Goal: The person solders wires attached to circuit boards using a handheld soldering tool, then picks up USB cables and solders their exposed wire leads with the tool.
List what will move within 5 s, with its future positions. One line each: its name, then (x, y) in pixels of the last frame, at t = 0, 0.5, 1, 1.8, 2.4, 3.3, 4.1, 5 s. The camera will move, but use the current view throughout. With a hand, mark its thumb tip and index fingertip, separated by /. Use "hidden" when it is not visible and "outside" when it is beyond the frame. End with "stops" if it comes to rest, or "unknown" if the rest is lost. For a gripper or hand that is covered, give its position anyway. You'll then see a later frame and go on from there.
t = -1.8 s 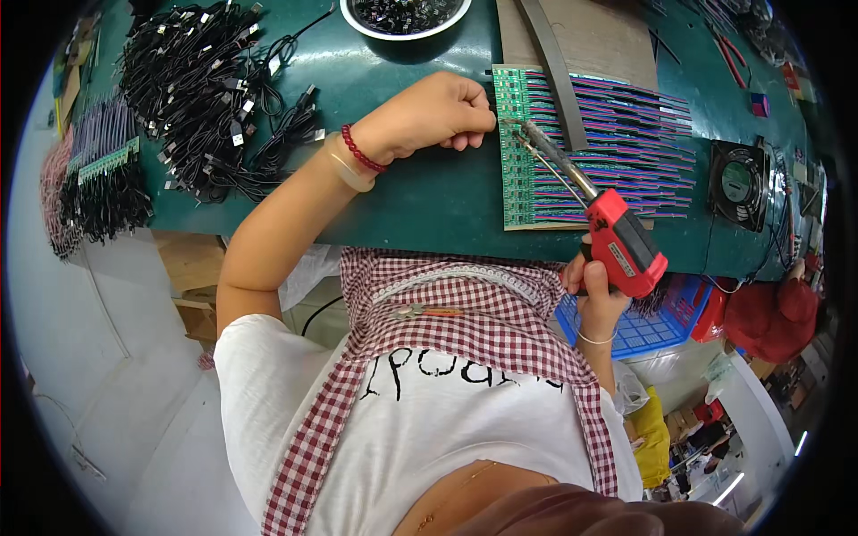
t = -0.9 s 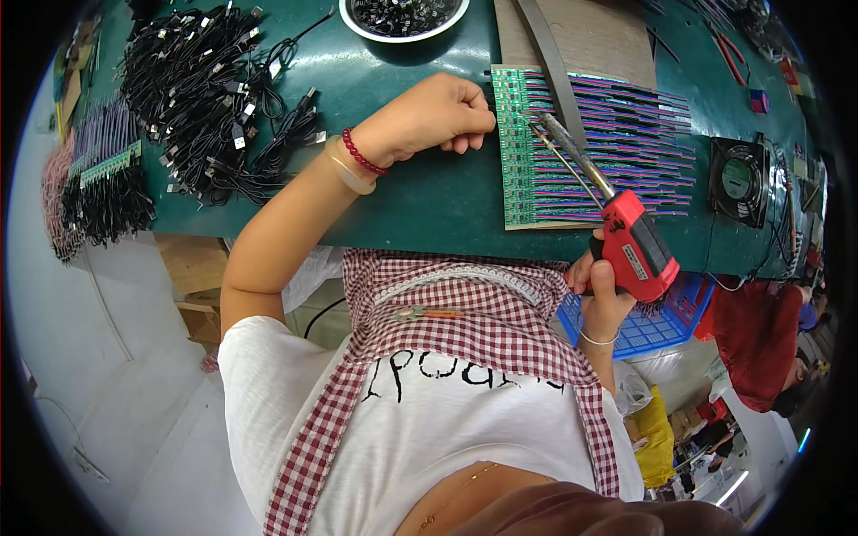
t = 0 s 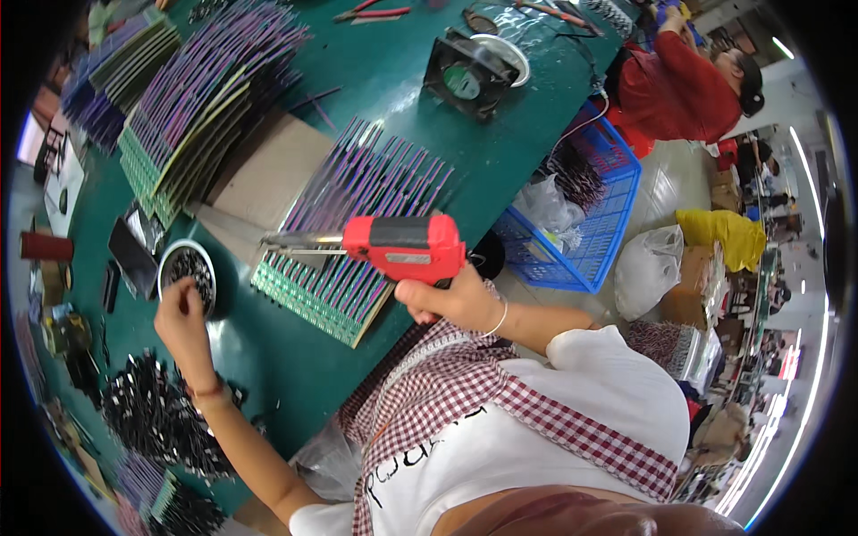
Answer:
red soldering gun: (393, 245) (328, 288) (330, 288) (322, 335) (338, 291) (424, 254) (432, 262) (438, 262)
left hand: (191, 290)/(192, 284) (334, 339)/(322, 330) (341, 355)/(335, 344) (345, 360)/(347, 356) (297, 347)/(299, 362) (299, 304)/(303, 315) stops
right hand: (397, 293)/(395, 276) (346, 352)/(328, 298) (350, 353)/(339, 320) (360, 364)/(334, 325) (359, 343)/(345, 297) (428, 299)/(416, 274) (434, 307)/(430, 288) (437, 307)/(424, 278)

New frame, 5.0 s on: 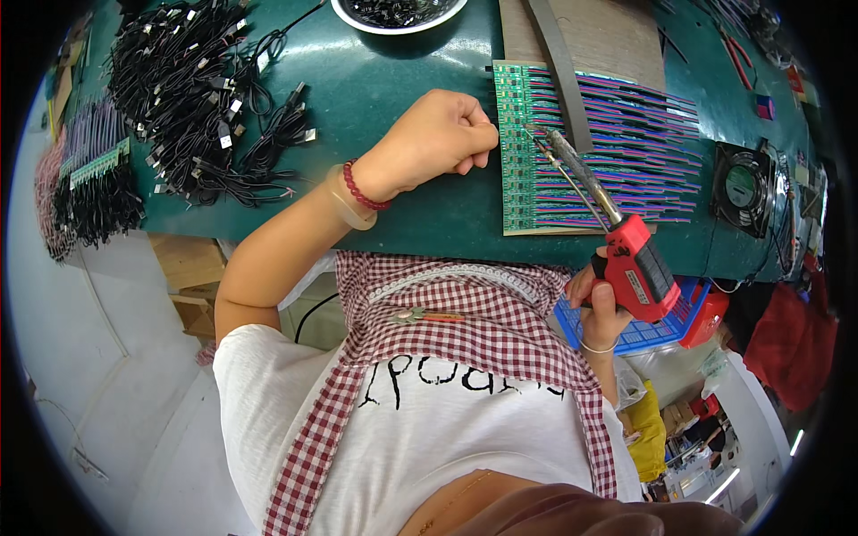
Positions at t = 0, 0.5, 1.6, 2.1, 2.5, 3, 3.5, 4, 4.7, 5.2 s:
red soldering gun: (634, 259) (660, 264) (755, 291) (757, 314) (743, 293) (605, 195) (577, 181) (553, 185) (541, 210) (534, 211)
left hand: (498, 136)/(486, 144) (498, 127)/(484, 137) outside outside (447, 37)/(445, 34) (533, 217)/(510, 218) (507, 209)/(496, 211) (504, 238)/(496, 231) (475, 234)/(467, 232) (478, 240)/(464, 242)
right hand: (601, 285)/(600, 246) (632, 291)/(626, 246) (749, 280)/(743, 269) (747, 308)/(748, 286) (720, 290)/(721, 263) (552, 252)/(599, 204) (536, 243)/(580, 192) (519, 244)/(558, 194) (502, 268)/(543, 206) (500, 264)/(536, 213)

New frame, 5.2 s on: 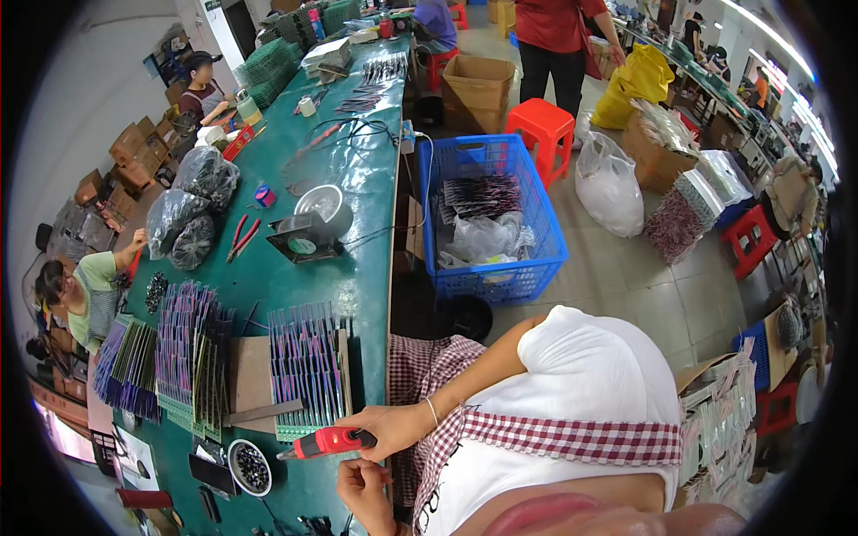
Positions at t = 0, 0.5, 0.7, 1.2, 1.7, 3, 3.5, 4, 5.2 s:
red soldering gun: (327, 442) (326, 435) (328, 438) (340, 439) (355, 428) (366, 438) (323, 420) (333, 333) (361, 359)
left hand: (366, 460)/(371, 467) (364, 458)/(368, 464) (368, 457)/(374, 465) (380, 460)/(385, 465) (390, 451)/(395, 451) (400, 454)/(407, 458) (367, 464)/(370, 468) (344, 463)/(354, 467) (322, 440)/(329, 448)
right hand: (366, 455)/(332, 439) (366, 454)/(332, 432) (367, 455)/(336, 435) (378, 456)/(353, 440) (385, 449)/(374, 438) (396, 451)/(371, 441) (354, 443)/(347, 432) (351, 364)/(341, 352) (380, 383)/(371, 376)

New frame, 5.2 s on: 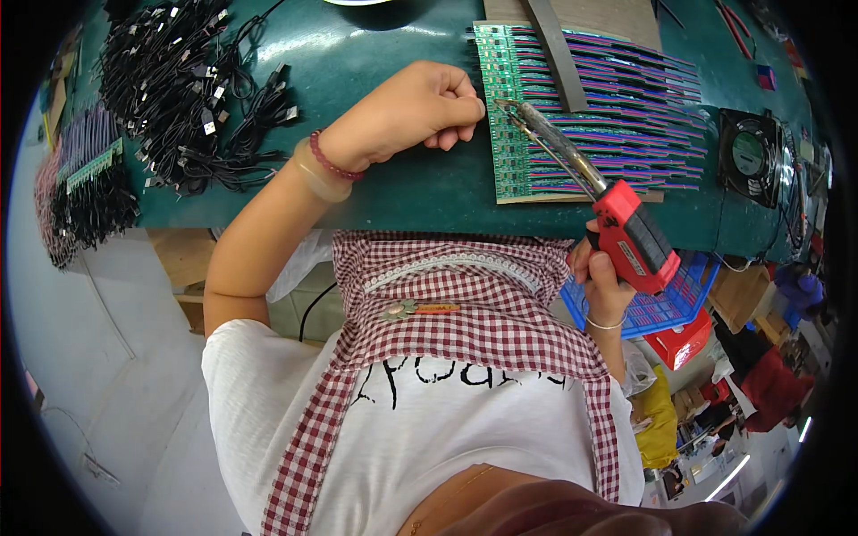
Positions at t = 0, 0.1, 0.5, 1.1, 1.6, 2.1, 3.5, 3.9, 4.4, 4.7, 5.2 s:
red soldering gun: (629, 228) (627, 227) (621, 235) (623, 238) (638, 239) (666, 209) (735, 360) (645, 194) (605, 201) (617, 192) (624, 239)
left hand: (486, 108)/(469, 119) (485, 109)/(468, 119) (485, 109)/(469, 119) (486, 110)/(470, 118) (488, 117)/(472, 125) outside outside (498, 160)/(487, 159) (521, 230)/(518, 221) (492, 177)/(487, 180) (484, 118)/(472, 129)
right hand: (593, 255)/(592, 217) (591, 255)/(591, 219) (583, 260)/(586, 228) (587, 260)/(586, 230) (601, 261)/(602, 226) (646, 233)/(632, 199) (730, 348)/(738, 326) (574, 225)/(593, 197) (538, 232)/(560, 210) (546, 226)/(564, 192) (586, 265)/(592, 224)

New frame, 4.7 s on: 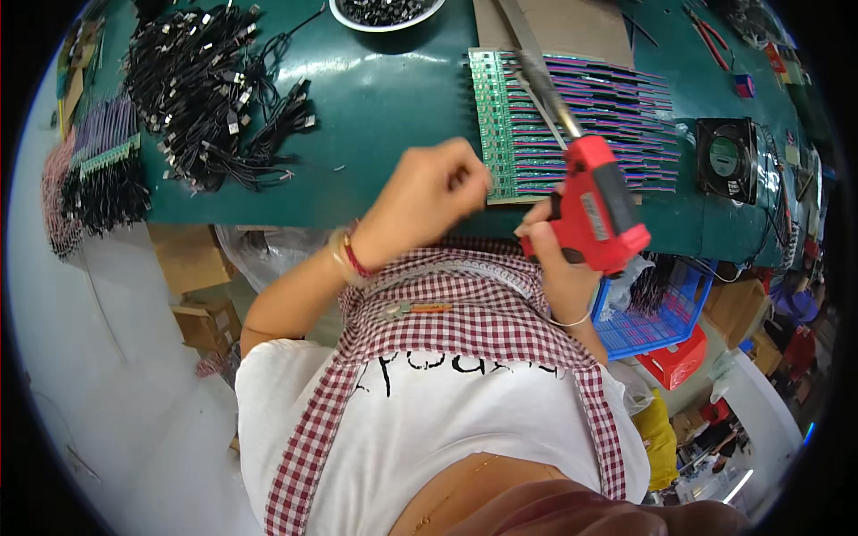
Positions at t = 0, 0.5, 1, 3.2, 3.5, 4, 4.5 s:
red soldering gun: (597, 194) (607, 241) (605, 243) (615, 255) (621, 252) (654, 252) (658, 216)
left hand: (484, 183)/(480, 187) (478, 134)/(467, 144) (479, 137)/(467, 145) (479, 136)/(470, 144) (479, 137)/(469, 145) (397, 6)/(387, 0) (445, 37)/(437, 30)
right hand: (533, 228)/(549, 197) (573, 266)/(578, 230) (569, 266)/(575, 236) (573, 276)/(578, 245) (582, 273)/(585, 240) (615, 268)/(618, 232) (615, 237)/(615, 200)

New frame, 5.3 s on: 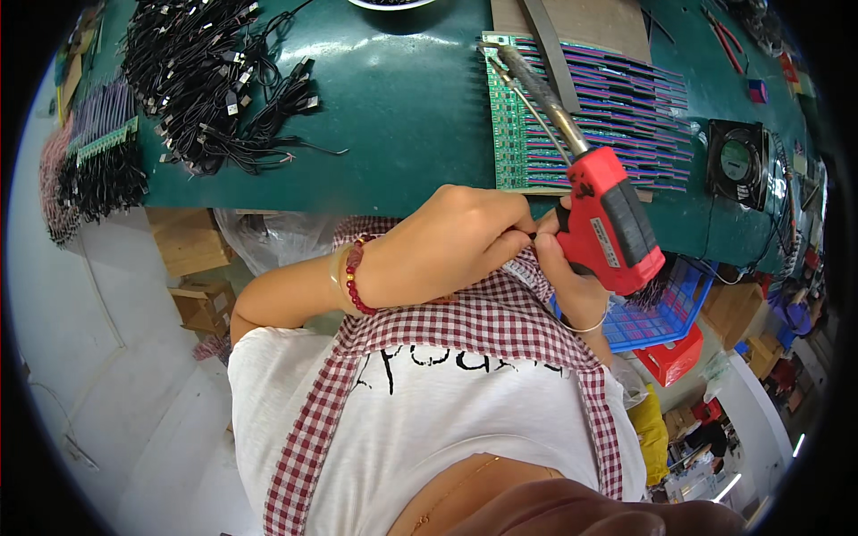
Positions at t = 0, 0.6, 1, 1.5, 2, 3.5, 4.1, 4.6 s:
red soldering gun: (605, 209) (625, 240) (611, 251) (608, 259) (607, 260) (664, 241) (622, 216) (565, 201)
left hand: (524, 246)/(518, 231) (487, 135)/(480, 142) (491, 133)/(480, 142) (492, 134)/(481, 142) (491, 134)/(481, 140) outside (538, 211)/(537, 209) (500, 227)/(498, 220)
right hand: (535, 245)/(557, 198) (589, 265)/(589, 227) (575, 273)/(581, 241) (568, 277)/(567, 264) (565, 279)/(574, 252) (623, 256)/(623, 215) (538, 233)/(578, 187) (515, 236)/(530, 207)

